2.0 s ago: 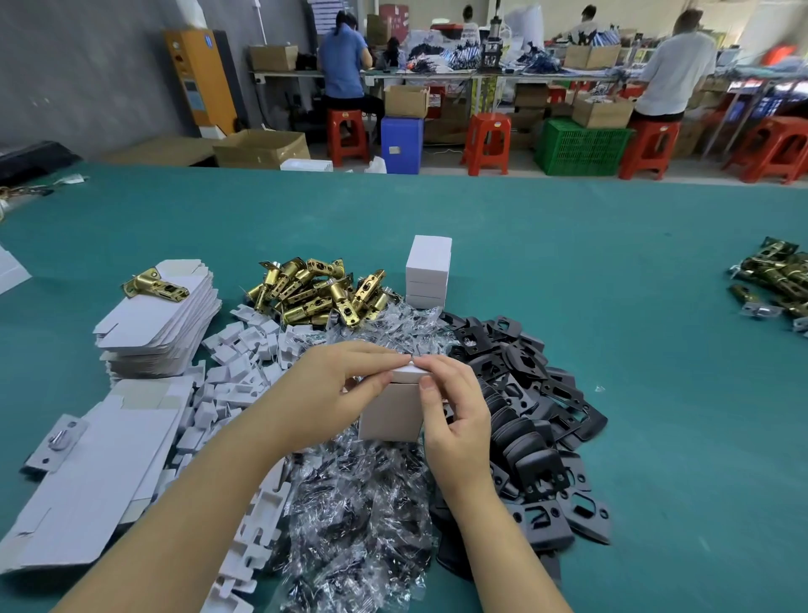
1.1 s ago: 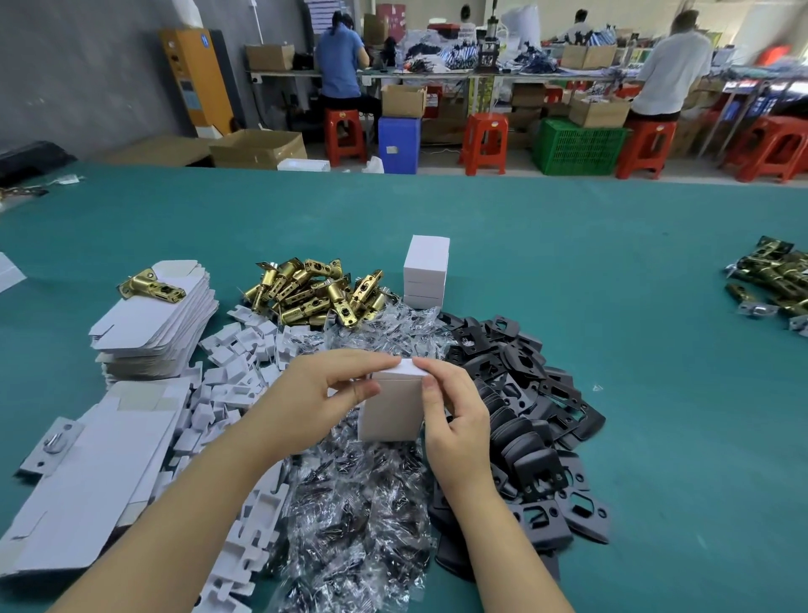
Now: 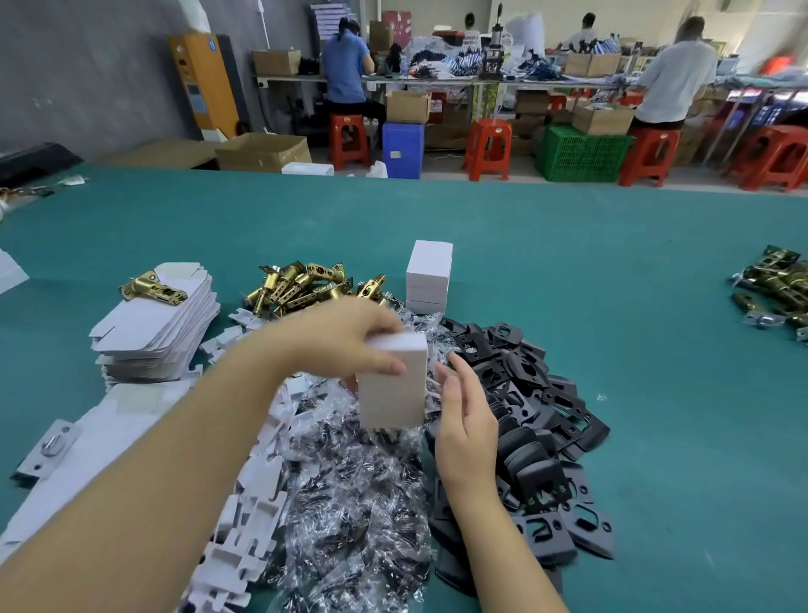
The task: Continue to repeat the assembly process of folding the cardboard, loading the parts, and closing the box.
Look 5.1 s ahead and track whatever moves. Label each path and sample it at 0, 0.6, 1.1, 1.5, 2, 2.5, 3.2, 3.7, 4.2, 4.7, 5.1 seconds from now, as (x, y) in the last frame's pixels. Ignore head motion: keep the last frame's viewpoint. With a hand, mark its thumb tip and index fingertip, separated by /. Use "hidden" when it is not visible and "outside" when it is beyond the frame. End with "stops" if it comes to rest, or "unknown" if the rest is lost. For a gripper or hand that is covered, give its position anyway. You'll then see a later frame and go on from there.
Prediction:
small white cardboard box: (393, 382) (441, 247) (437, 246) (438, 244) (435, 244) (429, 248) stops
white folding cardboard box: (88, 449) (88, 449) (88, 449) (88, 449) (88, 449) (88, 449) (88, 449) (93, 470) (94, 469) (96, 462) (340, 289)
left hand: (403, 363)/(398, 354) (427, 264)/(430, 246) (444, 268)/(429, 244) (448, 271)/(427, 239) (447, 276)/(425, 229) (341, 380)/(353, 359) (168, 417)/(145, 410) (160, 425)/(161, 412) (163, 429)/(169, 411) (157, 429)/(158, 362) (272, 302)/(306, 261)
right hand: (451, 375)/(448, 350) (451, 378)/(437, 369) (445, 377)/(433, 371) (443, 379)/(432, 371) (442, 381)/(430, 373) (417, 392)/(409, 385) (418, 411)/(412, 406) (420, 413)/(413, 407) (421, 413)/(413, 407) (426, 408)/(419, 402) (444, 390)/(427, 387)

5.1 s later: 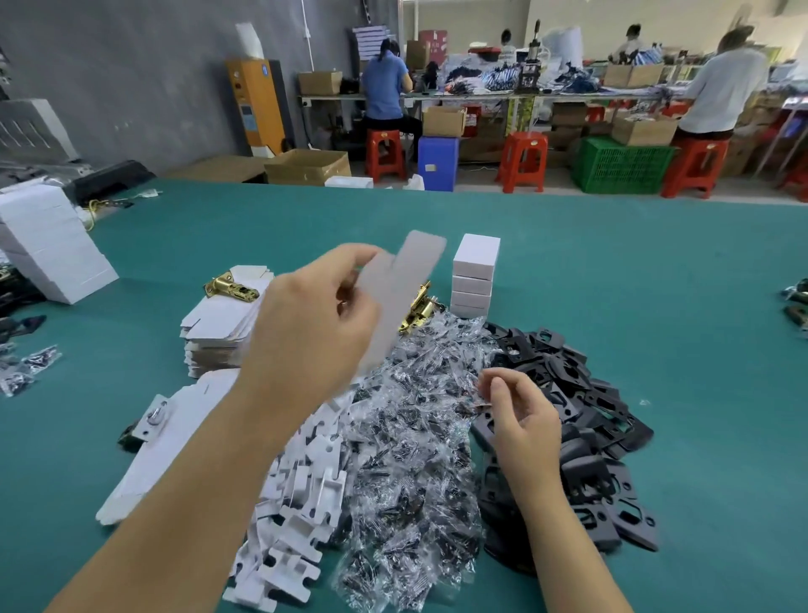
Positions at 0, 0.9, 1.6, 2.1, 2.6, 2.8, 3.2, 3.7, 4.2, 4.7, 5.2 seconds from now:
white folding cardboard box: (394, 291) (482, 402) (495, 432) (499, 439) (491, 446) (482, 443) (470, 443) (469, 455) (468, 460) (469, 470) (460, 480)
left hand: (362, 293)/(390, 260) (441, 339)/(441, 307) (498, 408)/(476, 342) (478, 385)/(477, 352) (474, 382)/(441, 347) (459, 380)/(448, 345) (449, 375)/(436, 345) (450, 380)/(436, 344) (447, 380)/(453, 367) stops
right hand: (493, 382)/(478, 379) (489, 374)/(490, 359) (500, 371)/(448, 389) (499, 384)/(447, 391) (483, 392)/(448, 389) (481, 387)/(459, 384) (475, 383)/(477, 354) (484, 395)/(483, 369) (482, 396)/(479, 372) (486, 383)/(480, 376) (486, 389)/(480, 375)

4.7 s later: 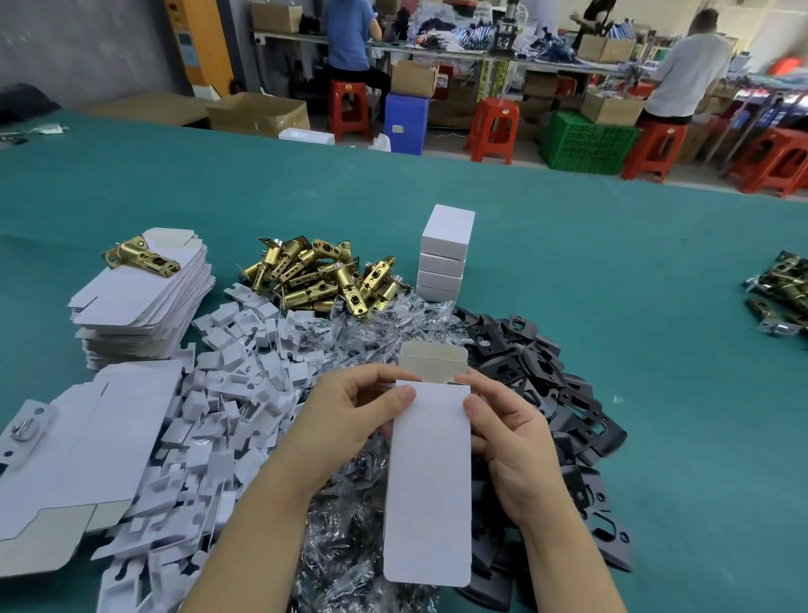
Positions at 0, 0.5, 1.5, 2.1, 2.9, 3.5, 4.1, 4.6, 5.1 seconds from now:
white folding cardboard box: (429, 465) (420, 475) (414, 492) (427, 472) (428, 479) (432, 485) (441, 485) (448, 454) (441, 377)
left hand: (411, 389)/(419, 377) (408, 389)/(419, 370) (420, 404)/(434, 387) (398, 381)/(420, 366) (381, 379)/(410, 357) (377, 393)/(422, 367) (402, 390)/(432, 365) (393, 373)/(416, 361) (388, 353)/(415, 380)
right hand: (459, 393)/(451, 380) (458, 398)/(451, 380) (441, 408)/(439, 397) (431, 422)/(422, 397) (429, 427)/(415, 401) (433, 430)/(416, 404) (427, 430)/(419, 414) (445, 397)/(431, 385) (425, 414)/(428, 382)

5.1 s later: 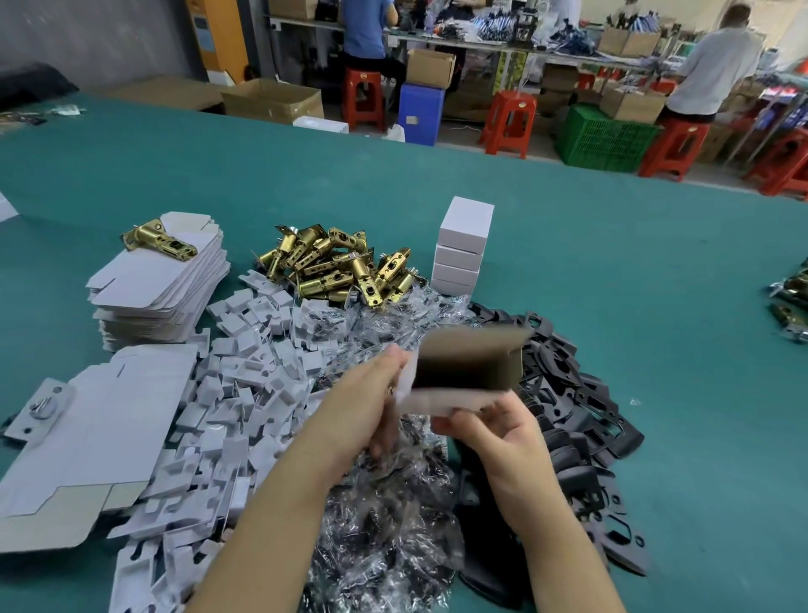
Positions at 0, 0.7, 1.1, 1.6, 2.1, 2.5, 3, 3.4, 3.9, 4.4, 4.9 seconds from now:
white folding cardboard box: (461, 372) (470, 347) (465, 344) (464, 346) (445, 350) (444, 348) (453, 347) (455, 349) (446, 346) (425, 351) (444, 346)
brass door latch: (366, 283) (366, 283) (365, 280) (363, 277) (360, 277) (364, 264) (433, 198) (473, 291) hidden hidden hidden
left hand: (407, 345)/(433, 373) (414, 346)/(426, 336) (379, 277)/(382, 257) (366, 293)/(348, 291) (352, 295)/(342, 286) (345, 264)/(351, 253) (393, 176)/(399, 146) (449, 277)/(463, 263) (437, 300)/(440, 303) (319, 335)/(315, 341) (302, 340)/(292, 335)
right hand: (444, 408)/(447, 376) (470, 382)/(463, 368) (467, 388)/(460, 374) (472, 385)/(463, 371) (455, 392)/(460, 367) (454, 394)/(457, 366) (460, 385)/(459, 361) (474, 380)/(455, 363) (453, 397)/(455, 367) (438, 400)/(451, 369) (455, 393)/(459, 362)

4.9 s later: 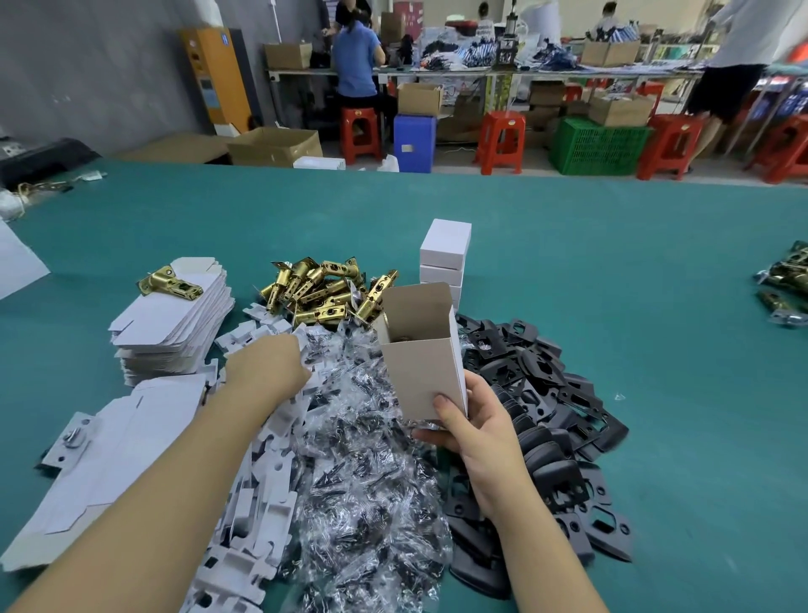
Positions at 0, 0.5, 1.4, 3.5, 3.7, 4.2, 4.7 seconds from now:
black strike plate: hidden hidden hidden hidden hidden (440, 299) (427, 331)
left hand: (299, 363)/(291, 359) (295, 362)/(296, 352) (371, 287)/(387, 278) unknown

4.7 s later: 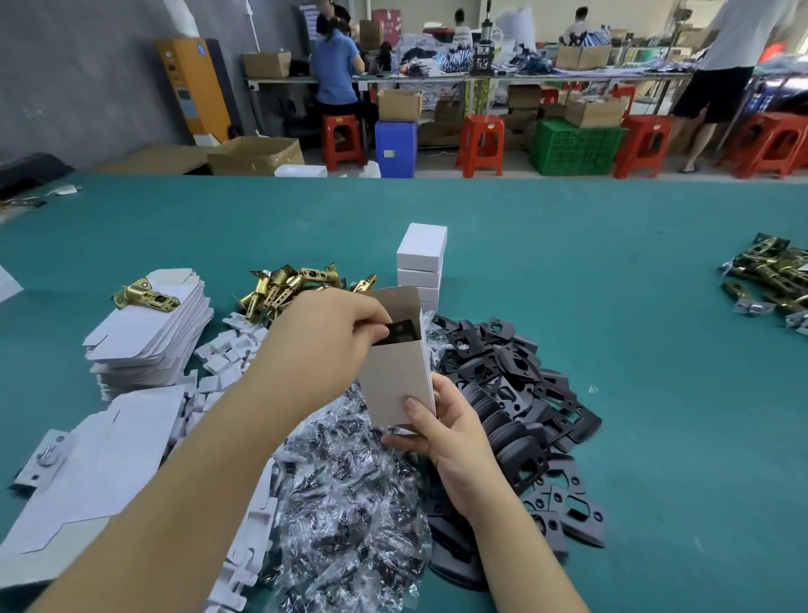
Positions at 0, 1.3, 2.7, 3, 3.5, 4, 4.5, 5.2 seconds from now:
white folding cardboard box: (396, 367) (417, 354) (423, 363) (419, 364) (406, 376) stops
small clear bag of screws: hidden hidden (331, 402) (332, 351) (403, 318) (410, 335) (417, 350) (410, 346)
left hand: (379, 320)/(390, 324) (393, 359)/(392, 316) (331, 391)/(336, 390) (325, 351)/(326, 360) (386, 316)/(393, 310) (416, 332)/(424, 329) (392, 342)/(414, 345) (388, 348)/(384, 302)
right hand: (404, 398)/(405, 371) (423, 386)/(413, 368) (427, 388)/(432, 363) (424, 388)/(430, 364) (410, 392)/(416, 369) stops

